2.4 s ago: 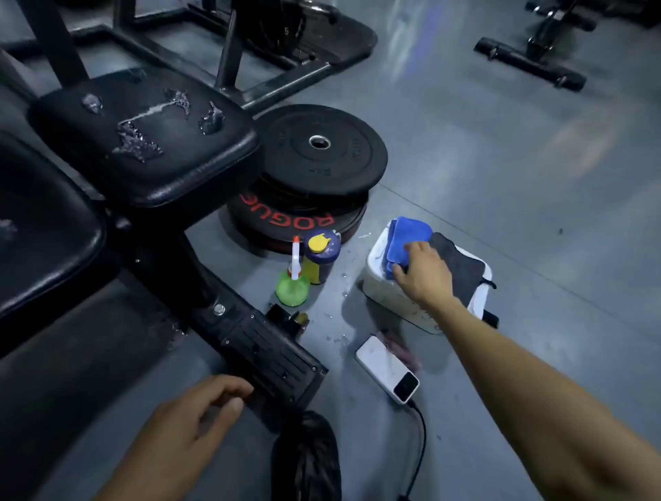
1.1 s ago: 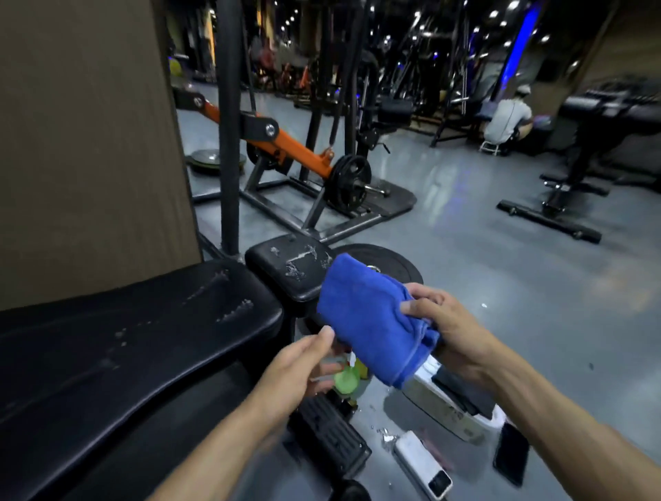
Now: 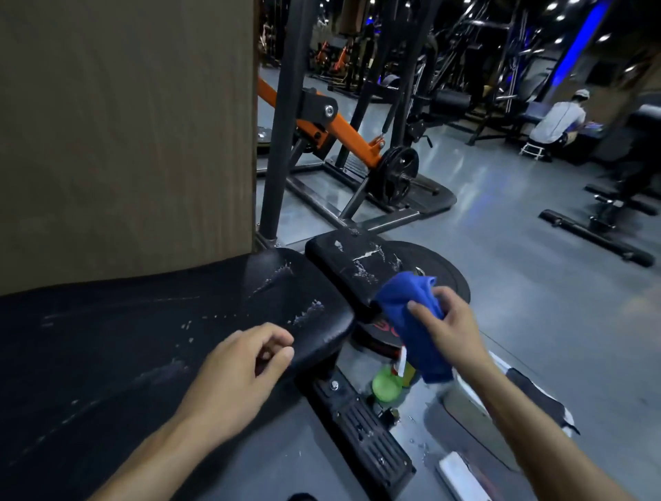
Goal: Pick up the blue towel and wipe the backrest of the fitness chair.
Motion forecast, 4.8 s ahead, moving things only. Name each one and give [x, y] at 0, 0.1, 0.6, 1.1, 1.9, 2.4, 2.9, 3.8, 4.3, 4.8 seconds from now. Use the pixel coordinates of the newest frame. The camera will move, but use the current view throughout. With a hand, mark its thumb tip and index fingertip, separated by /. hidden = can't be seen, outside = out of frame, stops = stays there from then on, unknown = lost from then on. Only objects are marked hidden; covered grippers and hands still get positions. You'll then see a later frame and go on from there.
blue towel: [412, 318] [436, 286] [377, 287] [365, 279] [351, 281] [353, 273] [372, 225] [319, 231] [379, 227] [352, 307]
left hand: [289, 349]/[292, 349] [299, 344]/[302, 343] [299, 342]/[306, 340] [300, 335]/[304, 338] [299, 330]/[301, 336] [298, 330]/[300, 336] [299, 328]/[299, 334] [302, 326]/[302, 327] [298, 325]/[302, 328] [297, 333]/[299, 338]
right hand: [408, 304]/[416, 303] [429, 274]/[444, 277] [375, 305]/[375, 279] [366, 292]/[359, 281] [353, 296]/[347, 283] [353, 291]/[346, 255] [357, 226]/[370, 223] [299, 232]/[303, 228] [375, 233]/[382, 243] [346, 319]/[349, 287]

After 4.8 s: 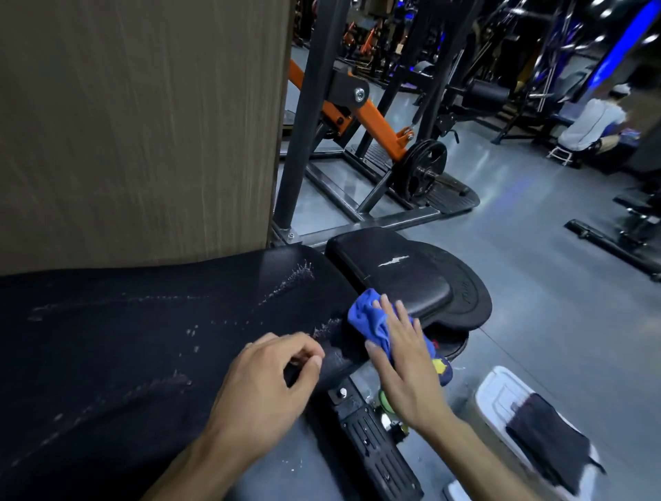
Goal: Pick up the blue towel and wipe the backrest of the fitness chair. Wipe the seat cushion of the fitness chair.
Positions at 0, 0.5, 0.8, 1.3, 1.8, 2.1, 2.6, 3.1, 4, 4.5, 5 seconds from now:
blue towel: [380, 324] [328, 345] [306, 346] [239, 401] [239, 405] [329, 312] [307, 313] [257, 314] [185, 350] [145, 423] outside
left hand: [320, 357]/[321, 363] [170, 451]/[185, 451] outside/[116, 500] outside/[117, 497] outside/[120, 493] outside/[125, 475] outside/[132, 471] outside/[134, 470] outside/[133, 471] outside outside
right hand: [373, 339]/[377, 301] [318, 360]/[313, 315] [276, 360]/[285, 310] [201, 439]/[201, 371] [216, 447]/[198, 379] [301, 305]/[319, 275] [282, 315]/[290, 274] [240, 321]/[235, 280] [174, 364]/[153, 317] [113, 460]/[114, 379] outside

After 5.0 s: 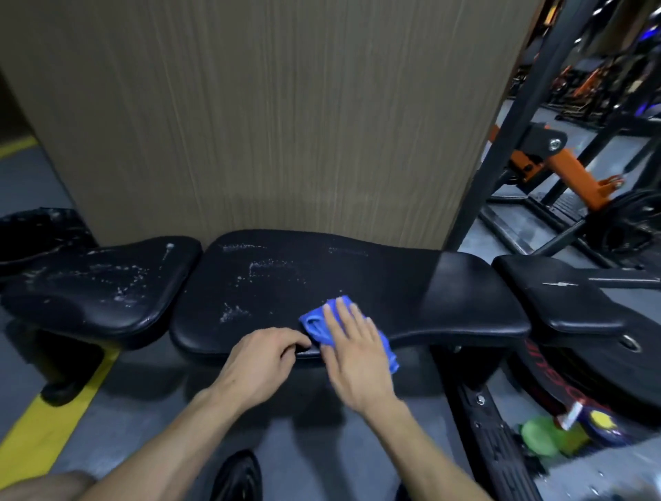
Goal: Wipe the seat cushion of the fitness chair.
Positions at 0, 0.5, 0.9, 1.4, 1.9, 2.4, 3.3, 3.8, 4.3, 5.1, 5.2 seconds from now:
blue towel: [341, 331] [299, 342] [323, 303] [296, 315] [314, 297] [304, 259] [276, 272] [273, 306] [231, 331] [193, 292] [185, 301]
left hand: [288, 349]/[309, 343] [225, 353]/[251, 341] [236, 332]/[257, 330] [241, 310]/[259, 308] [265, 309]/[283, 307] [257, 301]/[275, 304] [210, 294]/[229, 290] [150, 338]/[171, 327] [130, 373]/[158, 340] [104, 351]/[139, 325] [97, 346]/[134, 325]
right hand: [331, 346]/[334, 314] [285, 369]/[286, 329] [299, 305]/[313, 279] [280, 337]/[279, 302] [311, 305]/[304, 277] [298, 262]/[297, 240] [272, 282]/[269, 260] [255, 315]/[268, 288] [209, 351]/[223, 313] [181, 295]/[186, 269] [171, 310]/[177, 282]

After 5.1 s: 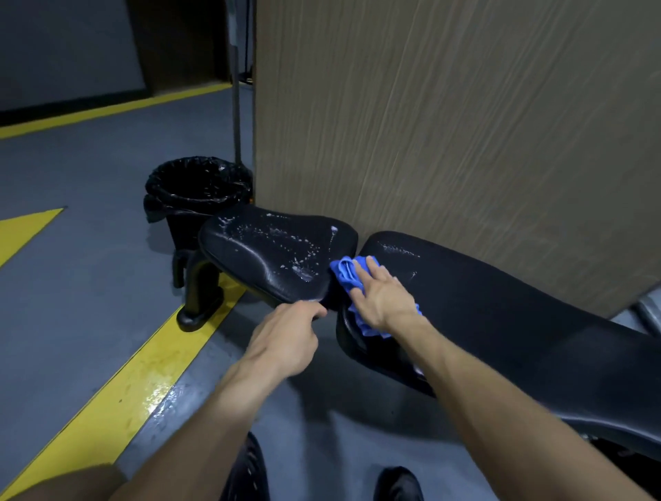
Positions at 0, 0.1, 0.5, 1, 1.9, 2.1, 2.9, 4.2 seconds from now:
blue towel: [364, 287] [364, 296] [447, 292] [430, 253] [381, 267] [397, 236] [393, 293] [388, 250]
left hand: [301, 324]/[328, 308] [298, 317]/[326, 307] [312, 296]/[338, 298] [343, 285]/[365, 291] [357, 285]/[375, 295] [352, 287]/[369, 297] [350, 309]/[368, 314] [318, 292]/[343, 305]
right hand: [356, 287]/[359, 261] [355, 303]/[354, 273] [431, 300]/[434, 271] [418, 256]/[423, 234] [390, 276]/[371, 254] [396, 232]/[390, 219] [402, 309]/[380, 279] [378, 254]/[386, 241]

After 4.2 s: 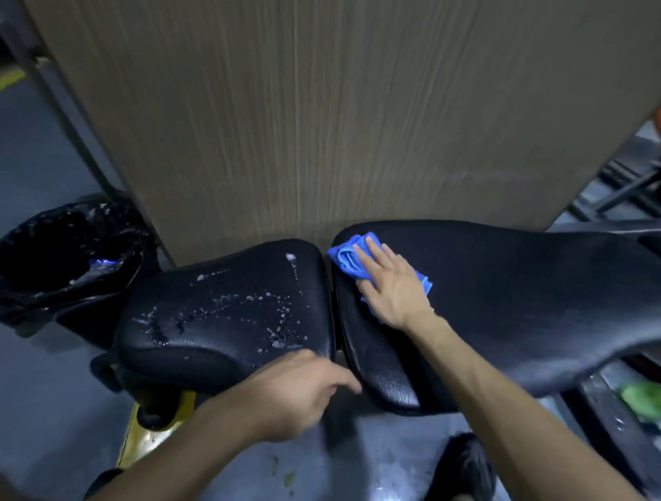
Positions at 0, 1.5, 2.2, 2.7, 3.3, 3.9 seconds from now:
blue towel: [370, 264] [265, 356] [274, 333] [258, 323] [254, 269] [253, 245]
left hand: [331, 381]/[365, 377] [168, 333]/[197, 329] [131, 317]/[160, 310] [124, 304]/[152, 294] [118, 284]/[148, 273] [74, 275]/[98, 258]
right hand: [364, 278]/[359, 250] [271, 393]/[274, 339] [252, 345]/[283, 308] [240, 336]/[260, 294] [248, 269]/[260, 244] [249, 236]/[254, 244]

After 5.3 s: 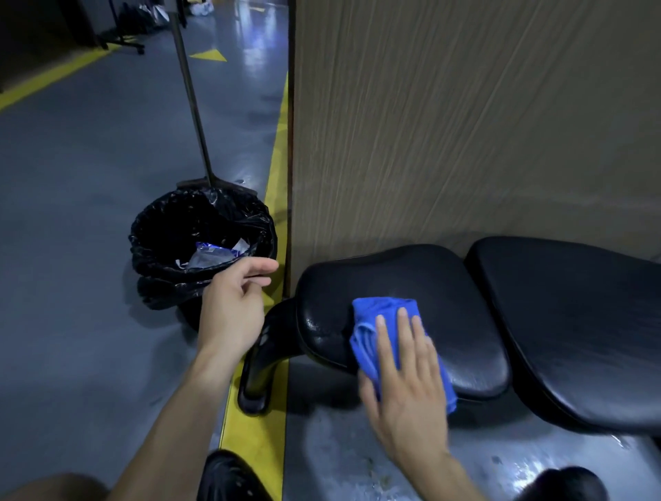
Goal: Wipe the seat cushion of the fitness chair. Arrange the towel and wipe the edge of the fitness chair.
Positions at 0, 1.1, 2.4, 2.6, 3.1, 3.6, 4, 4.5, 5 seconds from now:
blue towel: [393, 346] [421, 319] [462, 289] [453, 270] [425, 253] [385, 257] [373, 256] [429, 286] [425, 296]
left hand: [248, 287]/[278, 266] [278, 282]/[309, 268] [319, 279]/[344, 273] [316, 275]/[341, 269] [289, 261]/[316, 254] [276, 268]/[300, 257] [278, 271]/[303, 258] [388, 289]/[386, 262] [383, 310]/[391, 299]
right hand: [367, 377]/[384, 323] [412, 334]/[425, 298] [466, 273]/[482, 247] [452, 256]/[463, 250] [399, 233]/[403, 243] [390, 241]/[400, 253] [389, 233]/[394, 247] [466, 286]/[448, 276] [453, 274]/[464, 268]

